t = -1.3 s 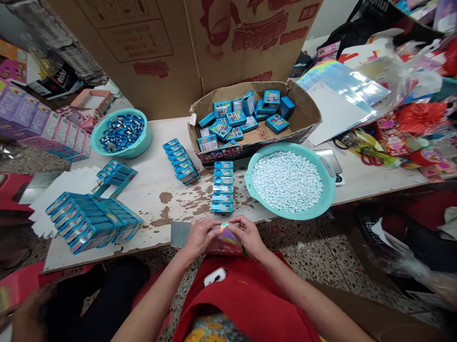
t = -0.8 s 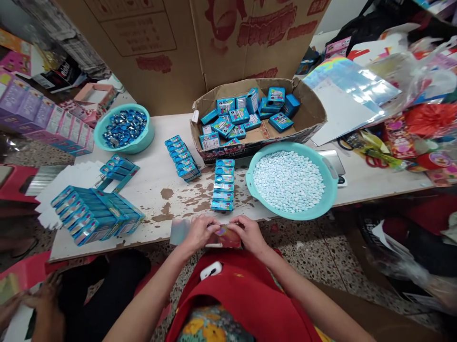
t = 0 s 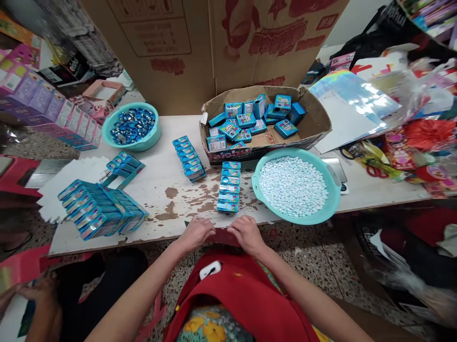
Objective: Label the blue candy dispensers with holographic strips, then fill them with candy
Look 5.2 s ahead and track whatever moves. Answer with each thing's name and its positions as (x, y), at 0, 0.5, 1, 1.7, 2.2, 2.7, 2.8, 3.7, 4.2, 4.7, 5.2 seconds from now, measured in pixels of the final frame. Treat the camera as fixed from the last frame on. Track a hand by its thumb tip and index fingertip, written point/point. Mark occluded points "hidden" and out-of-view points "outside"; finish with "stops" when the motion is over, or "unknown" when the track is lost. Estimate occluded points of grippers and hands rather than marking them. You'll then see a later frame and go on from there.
holographic sticker sheet: (220, 237) (215, 238) (213, 242) (197, 227) (213, 224) (213, 223) (212, 223) (212, 224) (212, 224) (212, 217) (206, 218)
holographic strip: hidden hidden hidden hidden hidden hidden hidden hidden (236, 221) (235, 208) (233, 196)
left hand: (216, 232)/(211, 234) (206, 230)/(205, 233) (199, 233)/(196, 239) (181, 214)/(170, 223) (222, 217)/(222, 216) (224, 215)/(220, 221) (224, 215)/(220, 220) (226, 217)/(221, 222) (226, 216)/(220, 221) (227, 214)/(225, 211) (227, 196)/(227, 200)
right hand: (228, 229)/(229, 232) (227, 226)/(230, 233) (229, 229)/(231, 235) (221, 221)/(221, 227) (233, 217)/(232, 217) (235, 220)/(232, 213) (236, 222)/(232, 213) (234, 226)/(232, 215) (237, 232)/(234, 226) (254, 227)/(252, 232) (240, 198)/(239, 200)

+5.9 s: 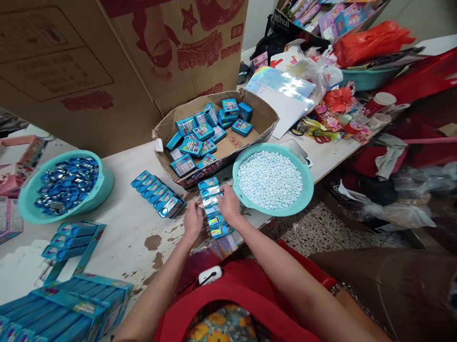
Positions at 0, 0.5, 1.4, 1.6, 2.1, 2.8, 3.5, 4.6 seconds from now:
holographic strip: hidden hidden (229, 242) (231, 247) (236, 253) (205, 193) (211, 192) (211, 192)
left hand: (202, 208)/(203, 206) (215, 244)/(215, 245) (225, 247)/(222, 252) (225, 246)/(222, 252) (229, 251)/(226, 236) (199, 194)/(199, 193) (210, 243)/(211, 244) (218, 234)/(218, 236)
right hand: (220, 196)/(220, 191) (248, 229)/(245, 224) (235, 256)/(228, 247) (237, 258)/(234, 256) (243, 253)/(245, 257) (213, 189)/(215, 190) (237, 226)/(232, 221) (227, 227)/(229, 230)

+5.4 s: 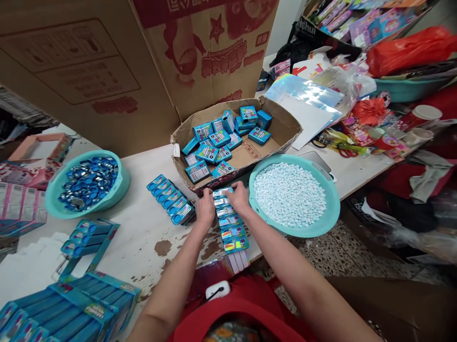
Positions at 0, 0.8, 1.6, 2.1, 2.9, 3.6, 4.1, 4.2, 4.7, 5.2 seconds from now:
holographic sticker sheet: (216, 272) (216, 272) (216, 272) (216, 272) (214, 276) (215, 275) (222, 280) (222, 280) (222, 280) (215, 276)
row of blue candy dispensers: (171, 199) (170, 201) (169, 239) (234, 211) (235, 214) stops
holographic strip: hidden hidden hidden hidden hidden (240, 287) (238, 256) (240, 254) (238, 251) (241, 250)
left hand: (212, 195)/(211, 193) (149, 205)/(145, 202) unknown
right hand: (225, 191)/(230, 187) (184, 211)/(191, 200) (184, 265)/(192, 222) (245, 234)/(248, 212) (234, 275)/(224, 260) (249, 284)/(250, 289) (248, 256)/(248, 257) (247, 251)/(248, 252) (252, 244)/(257, 238) (234, 277)/(227, 266)

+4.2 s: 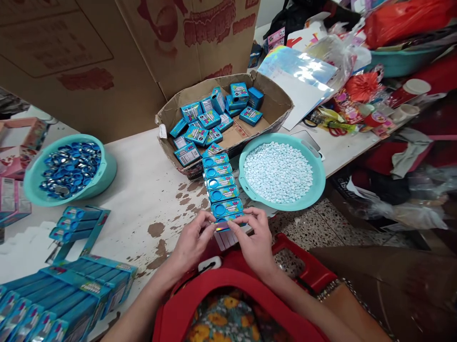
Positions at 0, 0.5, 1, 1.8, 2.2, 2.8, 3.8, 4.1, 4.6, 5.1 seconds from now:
holographic strip: hidden hidden hidden (213, 237) (218, 255) (224, 207) stops
left hand: (216, 225)/(215, 224) (213, 223)/(212, 218) (208, 238)/(209, 244) (209, 237)/(209, 246) (199, 228)/(203, 224) (213, 209)/(212, 206) (199, 241)/(199, 247) (202, 241)/(201, 240) (200, 240)/(200, 247) (198, 234)/(198, 238)
right hand: (233, 223)/(234, 224) (239, 217)/(244, 212) (223, 249)/(216, 240) (222, 250)/(213, 244) (228, 254)/(227, 258) (229, 206)/(231, 208) (220, 253)/(215, 247) (212, 249)/(205, 236) (214, 250)/(204, 240) (213, 253)/(214, 255)

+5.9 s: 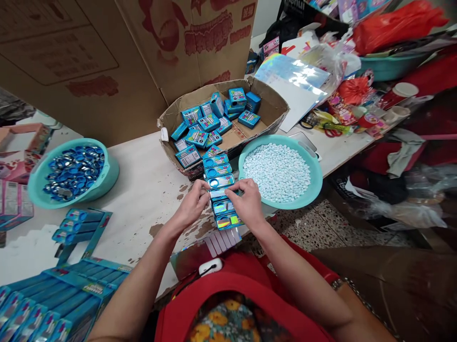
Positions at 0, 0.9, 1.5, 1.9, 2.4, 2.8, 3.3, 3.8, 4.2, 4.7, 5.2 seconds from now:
holographic sticker sheet: (207, 250) (204, 251) (206, 251) (205, 251) (204, 251) (203, 251) (207, 248) (207, 248) (207, 248) (207, 248) (199, 255)
holographic strip: hidden hidden hidden hidden hidden (197, 249) (214, 212) (217, 181) stops
left hand: (211, 193)/(209, 190) (198, 242)/(199, 242) (197, 239)/(197, 247) (197, 238)/(197, 245) (196, 237)/(197, 244) (197, 235)/(198, 241) (208, 217)/(210, 226) (208, 183)/(206, 181) (206, 188)/(202, 180) (202, 220)/(201, 212) (191, 247)/(192, 257)
right hand: (229, 189)/(230, 192) (211, 253)/(203, 245) (213, 249)/(204, 246) (210, 245)/(207, 245) (208, 245)/(201, 243) (201, 254)/(201, 256) (221, 210)/(219, 211) (224, 177)/(225, 178) (227, 183)/(236, 167) (226, 206)/(232, 180) (202, 251)/(193, 242)

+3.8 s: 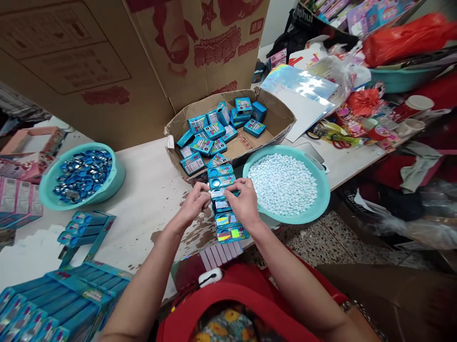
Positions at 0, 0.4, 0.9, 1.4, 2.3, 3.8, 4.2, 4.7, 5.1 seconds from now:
holographic sticker sheet: (208, 262) (208, 262) (208, 262) (199, 266) (196, 271) (203, 260) (203, 260) (191, 273) (188, 274)
holographic strip: hidden hidden hidden hidden (193, 257) (216, 183) (219, 182) stops
left hand: (211, 194)/(210, 192) (209, 199)/(205, 190) (204, 231)/(204, 221) (192, 257)/(192, 267) (191, 252)/(191, 261) (207, 183)/(205, 181) (213, 198)/(211, 185) (186, 264)/(185, 269) (184, 258)/(180, 268)
right hand: (228, 189)/(229, 190) (231, 195)/(240, 178) (229, 220)/(236, 195) (203, 263)/(194, 252) (201, 266)/(196, 266) (222, 179)/(223, 180) (227, 177)/(233, 174) (187, 263)/(181, 263) (197, 259)/(184, 257)

